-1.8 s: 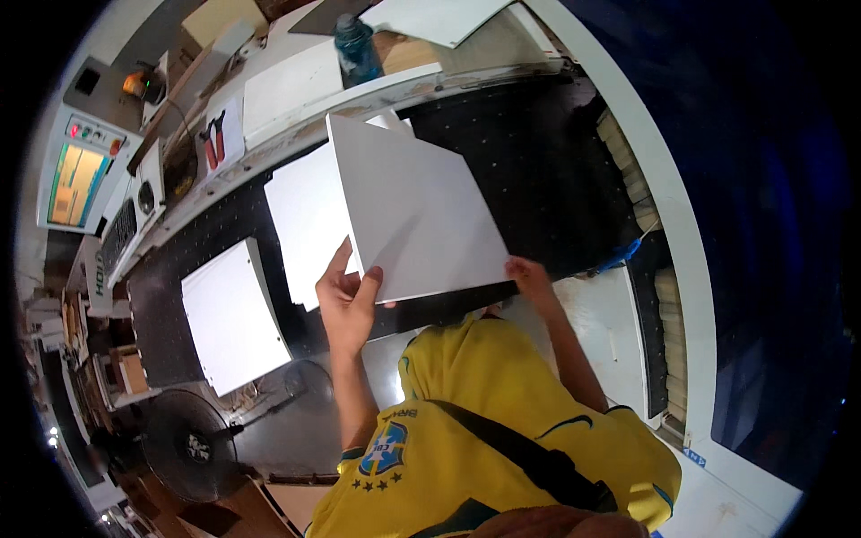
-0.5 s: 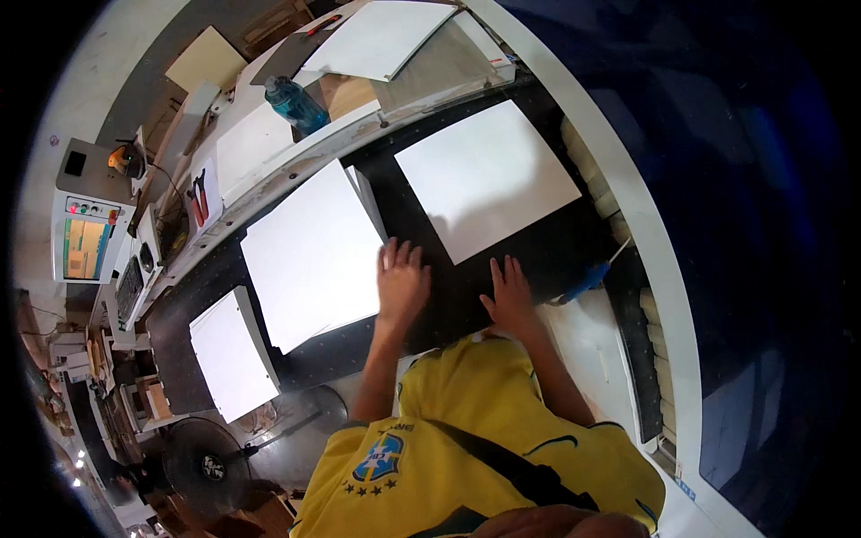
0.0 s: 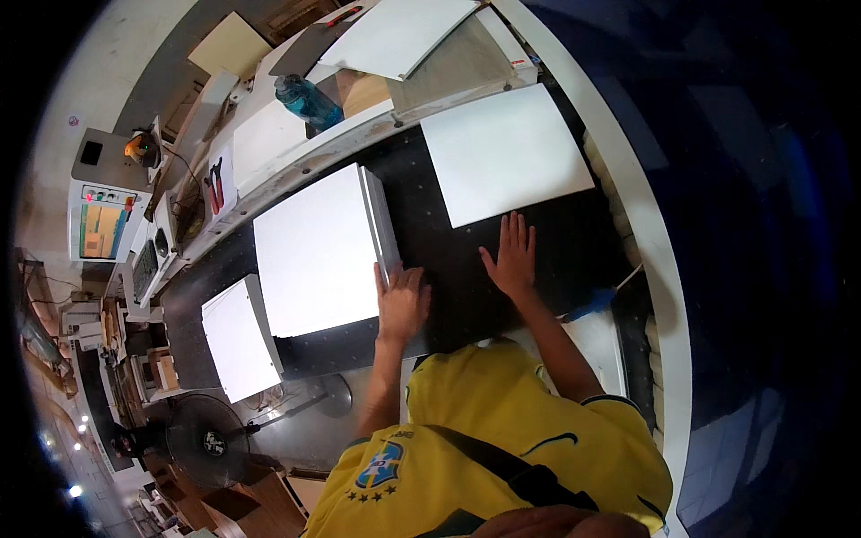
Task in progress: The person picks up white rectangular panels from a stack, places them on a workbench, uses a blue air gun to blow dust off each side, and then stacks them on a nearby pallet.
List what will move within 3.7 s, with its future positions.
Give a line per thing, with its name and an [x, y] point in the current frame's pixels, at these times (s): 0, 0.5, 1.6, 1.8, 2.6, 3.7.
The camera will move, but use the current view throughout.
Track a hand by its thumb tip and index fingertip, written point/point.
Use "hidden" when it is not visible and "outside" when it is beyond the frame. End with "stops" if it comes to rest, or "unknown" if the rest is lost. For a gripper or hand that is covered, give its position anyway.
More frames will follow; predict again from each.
white rectangular panel: [504, 155] [502, 148] [516, 140] [513, 142] [521, 143] [506, 145]
left hand: [427, 288]/[419, 270] [472, 233]/[452, 212] [502, 203]/[480, 182] [497, 201]/[479, 183] [503, 208]/[487, 184] [503, 204]/[486, 183]
right hand: [483, 248]/[508, 217] [499, 227]/[521, 201] [550, 196]/[572, 188] [550, 198]/[567, 190] [555, 206]/[571, 189] [493, 296]/[487, 277]

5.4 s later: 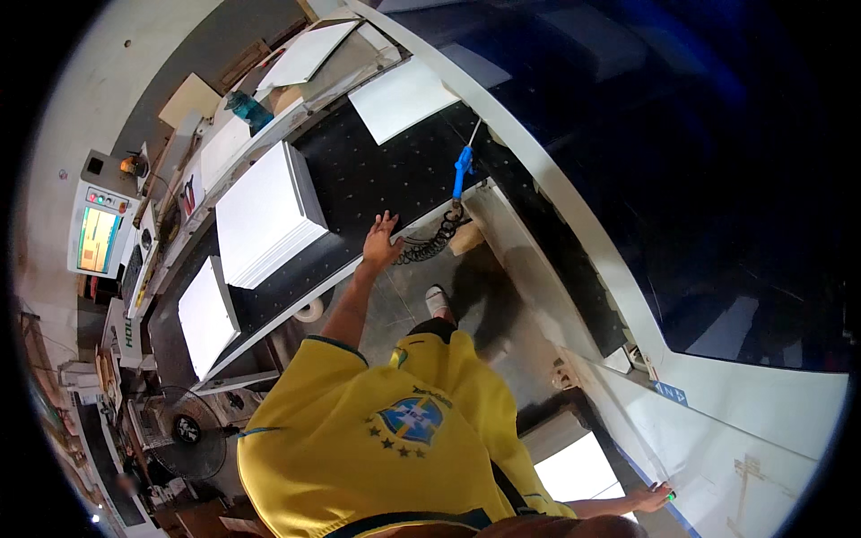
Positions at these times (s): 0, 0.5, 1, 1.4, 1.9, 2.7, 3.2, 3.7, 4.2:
blue air gun: [463, 164] [463, 164] [463, 160] [431, 199] [347, 244] [355, 267] [362, 400] [245, 352] [314, 315]
left hand: [401, 240]/[396, 214] [407, 244]/[401, 216] [476, 180]/[466, 180] [447, 209]/[459, 224] [356, 253]/[363, 271] [370, 273]/[372, 288] [373, 404]/[368, 403] [255, 348]/[271, 346] [349, 314]/[348, 322]
right hand: [669, 487]/[672, 487] [543, 372]/[541, 369] [535, 379]/[535, 378] [525, 389]/[524, 390] [532, 383]/[529, 384] [515, 406]/[511, 404] [563, 359]/[555, 356] [515, 360]/[511, 365] [478, 352]/[476, 358]

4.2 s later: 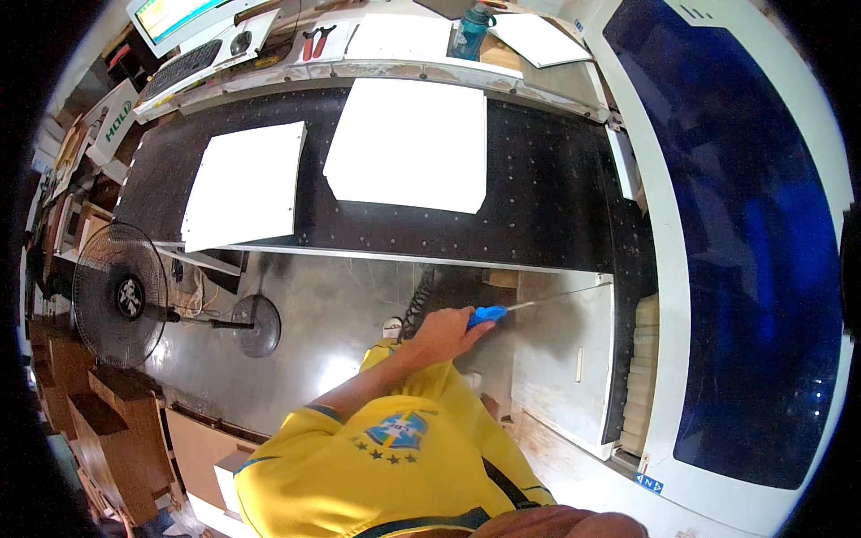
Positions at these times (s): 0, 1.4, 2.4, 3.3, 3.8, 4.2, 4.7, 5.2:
white rectangular panel: [408, 144] [408, 144] [408, 144] [410, 151] [411, 141] [410, 116] [420, 39] [431, 38]
blue air gun: [487, 316] [539, 207] [625, 264] [614, 264] stops
left hand: [490, 325]/[466, 325] [538, 246]/[526, 230] [443, 178]/[433, 178] [411, 118]/[388, 89] [405, 199]/[421, 168] [410, 155]/[424, 142] [446, 10]/outside [443, 11]/outside
right hand: [483, 387]/[476, 390] [529, 229]/[521, 221] [614, 275]/[603, 274] [577, 280]/[589, 284] [513, 283]/[518, 278] [523, 274]/[521, 273] [465, 250]/[467, 243] [488, 238]/[489, 235]

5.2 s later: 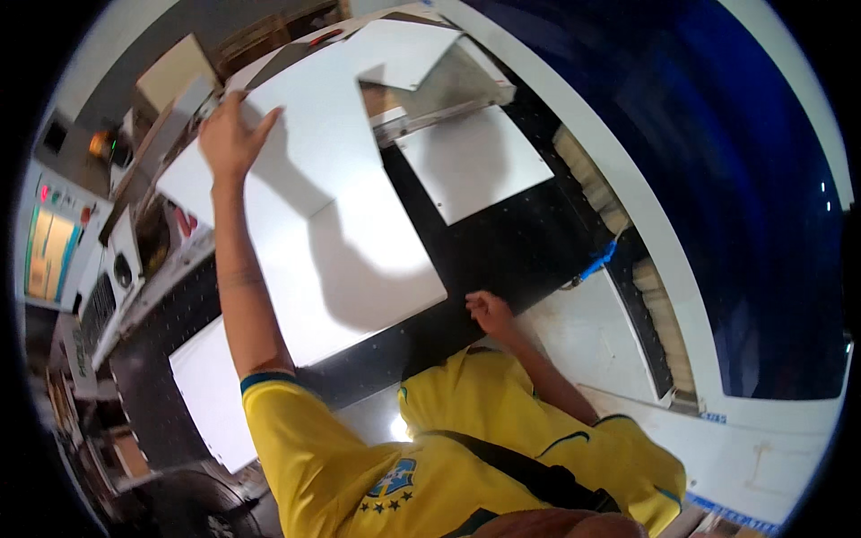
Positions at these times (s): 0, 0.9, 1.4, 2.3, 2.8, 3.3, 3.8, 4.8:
white rectangular panel: [474, 161] [480, 160] [485, 151] [400, 254] [351, 269] stops
white rectangular panel: [289, 148] [312, 140] [316, 136] [309, 108] [482, 132] [556, 215] [535, 183] [511, 145]
left hand: [280, 110]/[245, 97] [271, 116]/[235, 107] [282, 125]/[245, 117] [283, 106]/[237, 105] [499, 145]/[470, 124] [557, 236]/[561, 225] [519, 249]/[502, 220] [498, 207]/[494, 199]
right hand: [470, 304]/[469, 298] [495, 184]/[494, 192] [501, 160]/[500, 164] [427, 290]/[416, 296] [488, 274]/[463, 251] [599, 236]/[571, 234] [569, 244]/[561, 247] [530, 209]/[539, 188]

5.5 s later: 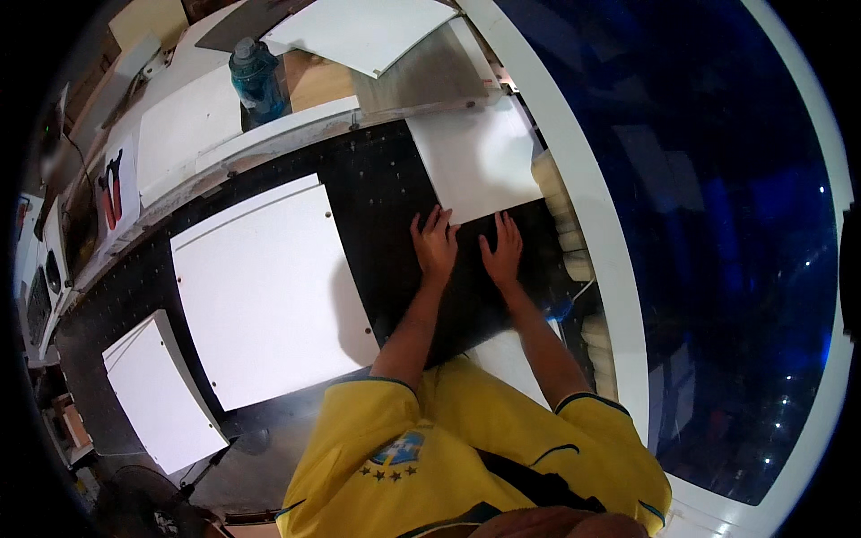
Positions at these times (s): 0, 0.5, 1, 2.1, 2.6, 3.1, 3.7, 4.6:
white rectangular panel: [475, 159] [475, 165] [489, 178] hidden hidden hidden hidden hidden
blue air gun: [560, 309] [560, 309] [560, 309] [560, 309] [560, 309] [552, 312] [495, 363] [324, 392]
left hand: [454, 223]/[448, 211] [453, 222]/[435, 200] [452, 276]/[447, 263] [436, 336]/[440, 324] [416, 373]/[420, 359] [367, 393]/[373, 380] [331, 373]/[349, 362] [326, 365]/[348, 361]
right hand: [482, 237]/[498, 215] [488, 345]/[485, 338] [591, 479]/[591, 481] [512, 416]/[504, 411] [473, 347]/[469, 335] [555, 304]/[548, 294] [525, 338]/[493, 335] [391, 331]/[401, 358]

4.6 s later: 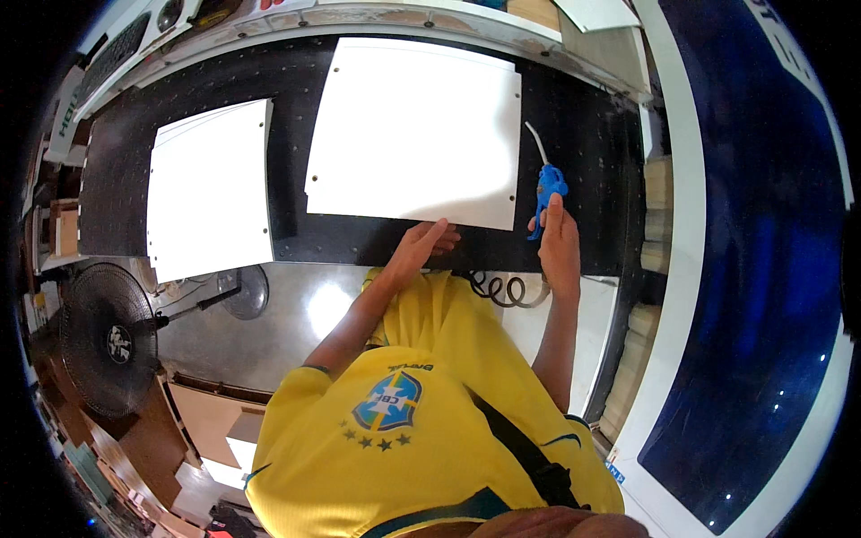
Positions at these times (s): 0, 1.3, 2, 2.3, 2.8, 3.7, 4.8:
white rectangular panel: [417, 137] [379, 134] [203, 203] [200, 200] [210, 196] stops
white rectangular panel: hidden [457, 111] [457, 111] [457, 111] [491, 122] [560, 146] [553, 174]
blue air gun: [549, 186] [615, 276] [603, 271] [601, 250] [585, 245] [603, 273] [654, 277]
left hand: [442, 219]/[452, 230] [337, 184]/[335, 192] [175, 283]/[182, 270] [181, 287]/[194, 295] [320, 148]/[302, 148] [403, 198]/[436, 152] [422, 220]/[466, 178]
right hand: [554, 199]/[538, 232] [600, 283]/[575, 303] [595, 284]/[568, 305] [590, 267]/[561, 283] [562, 258]/[544, 268] [586, 273]/[568, 303] [638, 266]/[621, 269]

